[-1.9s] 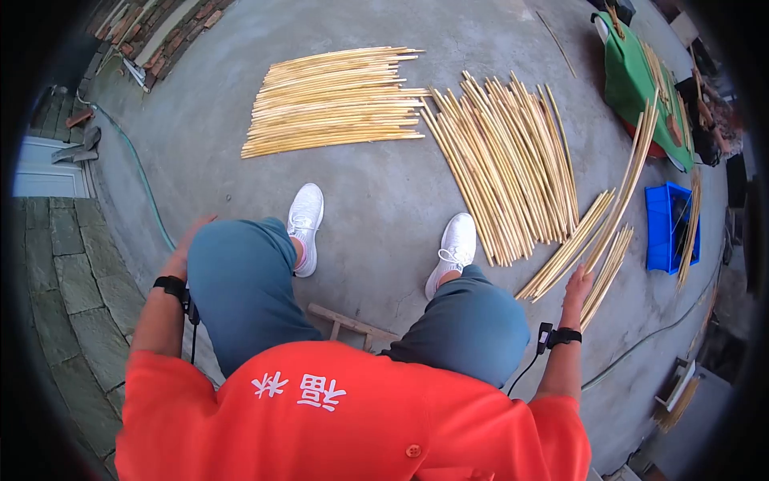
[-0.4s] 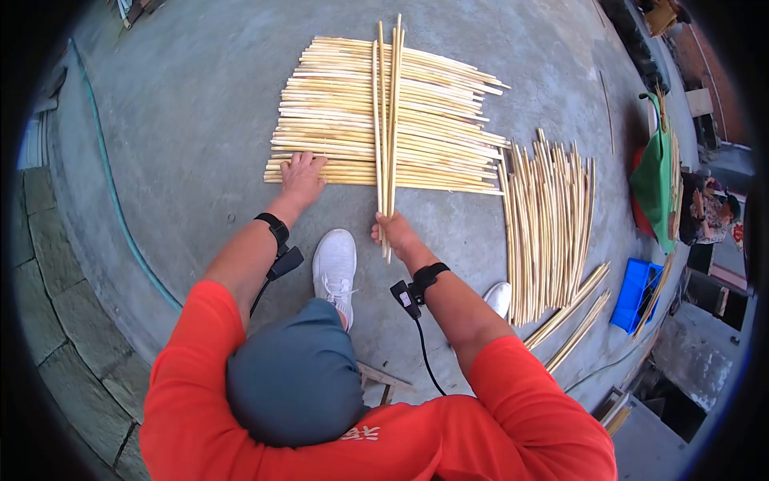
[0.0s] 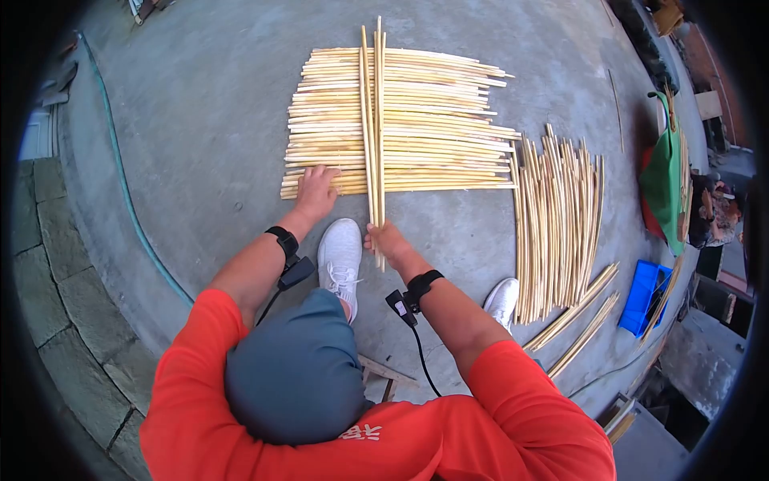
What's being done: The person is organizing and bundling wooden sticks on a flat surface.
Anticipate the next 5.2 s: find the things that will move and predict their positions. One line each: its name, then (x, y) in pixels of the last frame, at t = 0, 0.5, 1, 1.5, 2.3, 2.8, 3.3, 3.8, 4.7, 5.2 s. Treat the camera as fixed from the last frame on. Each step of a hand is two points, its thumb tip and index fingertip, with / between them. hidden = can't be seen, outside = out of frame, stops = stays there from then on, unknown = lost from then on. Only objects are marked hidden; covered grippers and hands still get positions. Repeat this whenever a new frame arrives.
bundle of wooden sticks: (374, 144) (354, 144) (361, 144) (358, 141) (353, 131) (337, 128) (339, 123) (337, 122) (342, 124) (345, 127)
wooden stick: hidden hidden hidden hidden (369, 129) (387, 117) (391, 114) (410, 112) stops
left hand: (337, 186)/(336, 171) (361, 184)/(365, 184) (362, 181)/(367, 178) (368, 181)/(368, 179) (365, 177)/(366, 173) (359, 168)/(358, 164) (356, 169)/(355, 164) (353, 170)/(352, 165) (356, 167)/(356, 162) (358, 170)/(358, 163)
right hand: (368, 222)/(369, 223) (358, 223)/(358, 228) (363, 226)/(366, 227) (362, 228)/(368, 222) (370, 235)/(370, 238) (385, 216)/(388, 220) (388, 215)/(395, 218) (404, 209)/(411, 213) (406, 205)/(414, 210) (405, 213)/(411, 214)

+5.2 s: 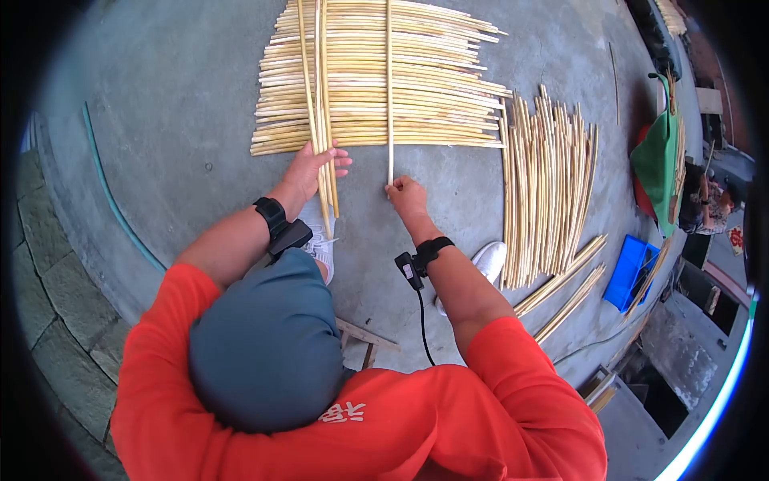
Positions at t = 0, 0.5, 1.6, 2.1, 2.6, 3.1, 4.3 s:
wooden stick: hidden hidden (406, 66) (402, 67) (394, 67) (390, 68) (390, 62)
right hand: (386, 185)/(393, 186) (367, 176)/(373, 176) (402, 149)/(412, 155) (388, 156)/(406, 151) (384, 154)/(400, 151) (380, 149)/(391, 150) (383, 147)/(394, 151)

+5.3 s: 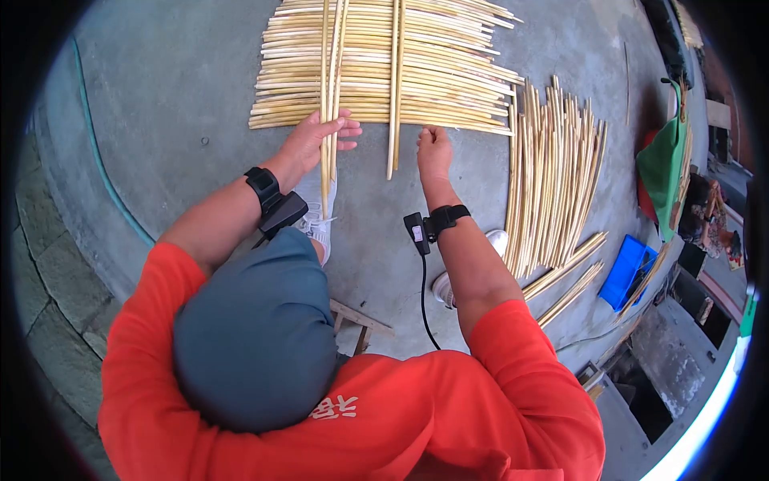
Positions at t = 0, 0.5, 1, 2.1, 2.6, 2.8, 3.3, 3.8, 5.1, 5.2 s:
bundle of wooden sticks: (329, 78) (347, 71) (302, 65) (312, 78) (346, 68) (365, 66) (373, 60) (369, 63) hidden hidden
wooden stick: hidden hidden (366, 52) (379, 57) (378, 62) (378, 62) (384, 63) stops
wooden stick: hidden hidden hidden hidden hidden hidden hidden hidden (441, 29) (439, 48)
left hand: (343, 117)/(349, 111) (353, 115)/(366, 112) (325, 101)/(329, 91) (324, 103)/(329, 105) (351, 96)/(356, 97) (367, 95)/(371, 95) (376, 83)/(380, 85) (374, 87)/(378, 88) (319, 83)/(330, 82) (315, 86)/(325, 86)
right hand: (422, 127)/(421, 128) (343, 147)/(346, 149) (367, 143)/(367, 148) (380, 148)/(384, 150) (407, 137)/(411, 126) (399, 134)/(402, 117) (392, 117)/(404, 90) (393, 121)/(401, 92) (420, 123)/(417, 126) (428, 124)/(425, 128)

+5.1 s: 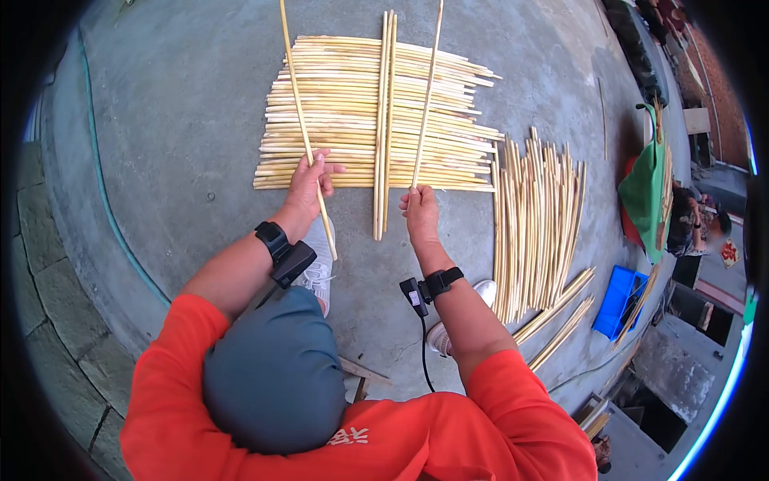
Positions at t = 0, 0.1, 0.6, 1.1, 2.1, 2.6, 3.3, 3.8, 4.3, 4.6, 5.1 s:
wooden stick: (428, 96) (426, 114) (405, 115) (400, 116) (395, 122) stops
wooden stick: (304, 130) (302, 132) (298, 138) (303, 145) (308, 148) (325, 147) (435, 100) (405, 106) (404, 125) (401, 127) (397, 121)
left hand: (321, 151)/(330, 150) (318, 154)/(326, 153) (301, 157)/(321, 160) (304, 159)/(322, 163) (314, 166)/(325, 163) (329, 168)/(339, 167) (341, 209)/(349, 203) unknown
right hand: (411, 187)/(408, 190) (418, 187)/(416, 191) (401, 195)/(405, 195) (397, 198)/(402, 194) (396, 197)/(398, 195) (370, 206)/(371, 207) (414, 193)/(418, 196) (402, 196)/(407, 196) (409, 196)/(409, 201) (397, 206)/(402, 204) (394, 205)/(398, 201)

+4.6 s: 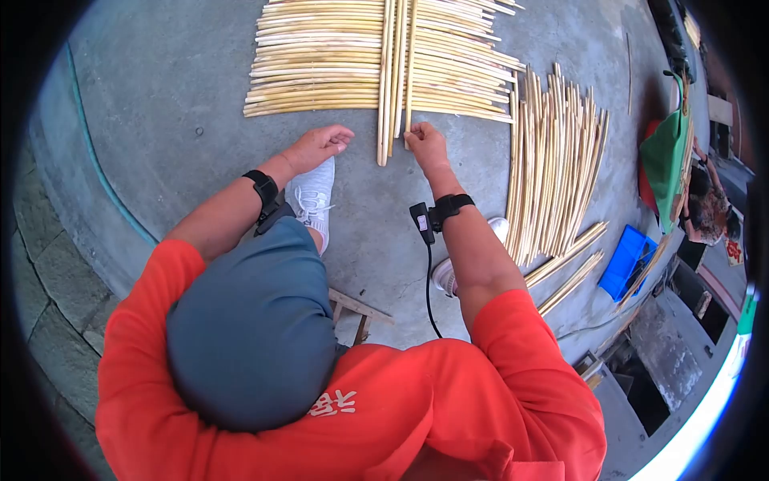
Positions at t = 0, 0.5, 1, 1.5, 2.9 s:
wooden stick: (411, 46) (407, 39) (410, 26) stops
right hand: (405, 130)/(411, 128) (402, 129)/(406, 125) (402, 120)/(417, 122) (395, 124)/(408, 124) (384, 114)/(401, 80)

